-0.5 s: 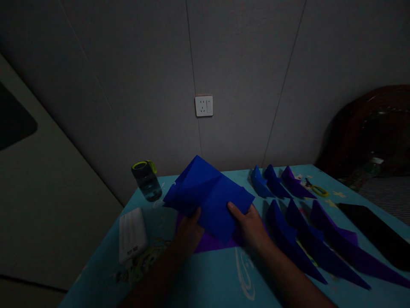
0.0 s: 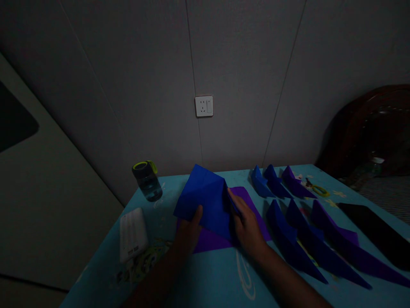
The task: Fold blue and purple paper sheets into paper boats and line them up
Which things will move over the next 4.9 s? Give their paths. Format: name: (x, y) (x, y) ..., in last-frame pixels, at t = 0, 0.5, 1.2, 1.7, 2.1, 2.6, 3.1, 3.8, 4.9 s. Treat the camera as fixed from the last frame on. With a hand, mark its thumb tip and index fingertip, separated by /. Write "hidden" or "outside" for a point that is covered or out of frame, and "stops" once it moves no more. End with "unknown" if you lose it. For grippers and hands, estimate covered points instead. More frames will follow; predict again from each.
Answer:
blue paper sheet: (206, 200) (215, 201) (220, 209) (213, 226) (210, 229) (215, 224) (215, 225) (215, 223) (216, 230)
right hand: (234, 214)/(227, 189) (242, 209)/(232, 189) (239, 213)/(228, 201) (235, 225)/(217, 211) (225, 239)/(211, 220) (219, 243)/(213, 230) (225, 246)/(217, 232) (225, 240)/(216, 232) (230, 252)/(219, 227)

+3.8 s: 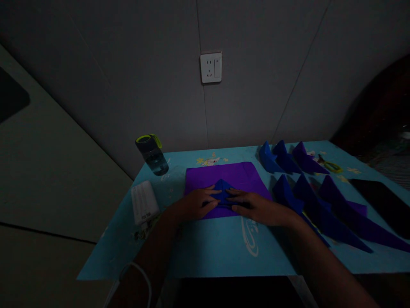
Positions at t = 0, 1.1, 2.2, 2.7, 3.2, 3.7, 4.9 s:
blue paper sheet: (222, 195) (223, 201) (222, 202) (222, 201) (226, 204) (228, 206) (222, 200)
left hand: (217, 205)/(223, 206) (214, 221)/(222, 204) (217, 199)/(220, 200) (214, 201)/(221, 197) (226, 203)/(233, 193) (229, 205)/(231, 192) (231, 224)/(232, 200)
right hand: (231, 210)/(222, 202) (235, 219)/(225, 199) (231, 199)/(223, 199) (231, 199)/(227, 192) (231, 197)/(222, 191) (230, 197)/(221, 190) (236, 217)/(232, 201)

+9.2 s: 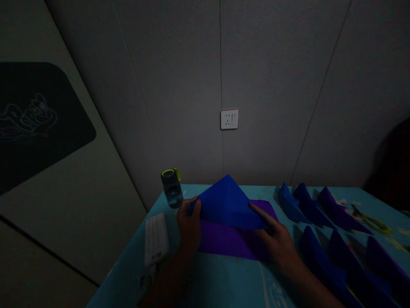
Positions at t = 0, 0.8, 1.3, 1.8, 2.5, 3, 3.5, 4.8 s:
blue paper sheet: (226, 204) (237, 199) (236, 200) (236, 206) (237, 208) (243, 206) (244, 202) (240, 201)
left hand: (199, 200)/(199, 199) (215, 216)/(215, 206) (206, 215)/(208, 203) (214, 213)/(216, 203) (214, 217)/(217, 213) (232, 237)/(228, 212) (219, 213)/(222, 210) (212, 206)/(211, 205)
right hand: (251, 225)/(250, 204) (268, 214)/(262, 203) (266, 217)/(258, 206) (270, 213)/(263, 209) (263, 217)/(262, 210) (272, 207)/(280, 211) (276, 211)/(279, 211) (269, 209)/(270, 203)

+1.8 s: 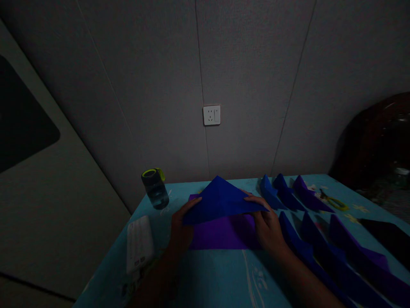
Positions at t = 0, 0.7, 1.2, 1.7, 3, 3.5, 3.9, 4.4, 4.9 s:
blue paper sheet: (219, 201) (220, 202) (226, 200) (227, 196) (223, 196) (223, 194) (225, 194) (226, 197) (223, 193)
left hand: (198, 210)/(200, 200) (198, 213)/(201, 210) (215, 232)/(212, 207) (202, 209)/(206, 206) (195, 203)/(195, 202) (200, 205)/(194, 194) (197, 205)/(198, 198) (201, 211)/(206, 206) (201, 206)/(200, 196)
right hand: (250, 204)/(245, 201) (244, 209)/(243, 202) (252, 198)/(260, 201) (255, 201)/(258, 201) (250, 200)/(251, 194) (248, 203)/(242, 209) (256, 199)/(249, 210) (255, 197)/(255, 197) (246, 202)/(246, 192)

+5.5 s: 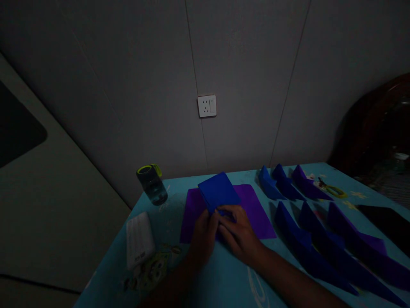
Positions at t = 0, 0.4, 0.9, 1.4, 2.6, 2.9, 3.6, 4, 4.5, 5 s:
blue paper sheet: (219, 193) (221, 190) (229, 197) (220, 202) (223, 200) (218, 202) (216, 199) (218, 200) (214, 199) (215, 199)
left hand: (217, 212)/(223, 210) (210, 208)/(215, 206) (219, 220)/(221, 201) (211, 211)/(202, 202) (207, 205)/(200, 193) (212, 203)/(213, 210) (211, 204)/(214, 212) (211, 205)/(218, 231) unknown
right hand: (220, 228)/(210, 215) (229, 211)/(222, 203) (238, 204)/(229, 202) (231, 207)/(223, 209) (232, 201)/(227, 207) (229, 204)/(223, 211) (233, 205)/(230, 214) (235, 202)/(231, 213) (228, 214)/(223, 197) (229, 210)/(226, 193)

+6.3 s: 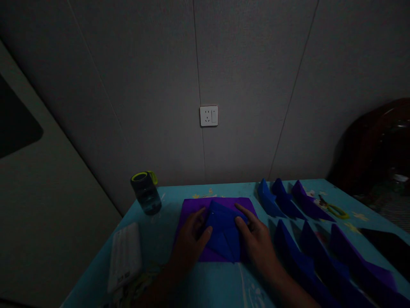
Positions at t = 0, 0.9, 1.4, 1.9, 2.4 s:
blue paper sheet: (224, 229) (209, 236) (221, 244) (215, 237) (212, 258)
left hand: (210, 227)/(206, 210) (193, 218)/(187, 205) (228, 260)/(227, 230) (217, 229)/(220, 231) (206, 227)/(214, 225)
right hand: (237, 217)/(234, 207) (220, 236)/(210, 232) (220, 243)/(221, 226) (223, 229)/(220, 231) (218, 237)/(213, 237)

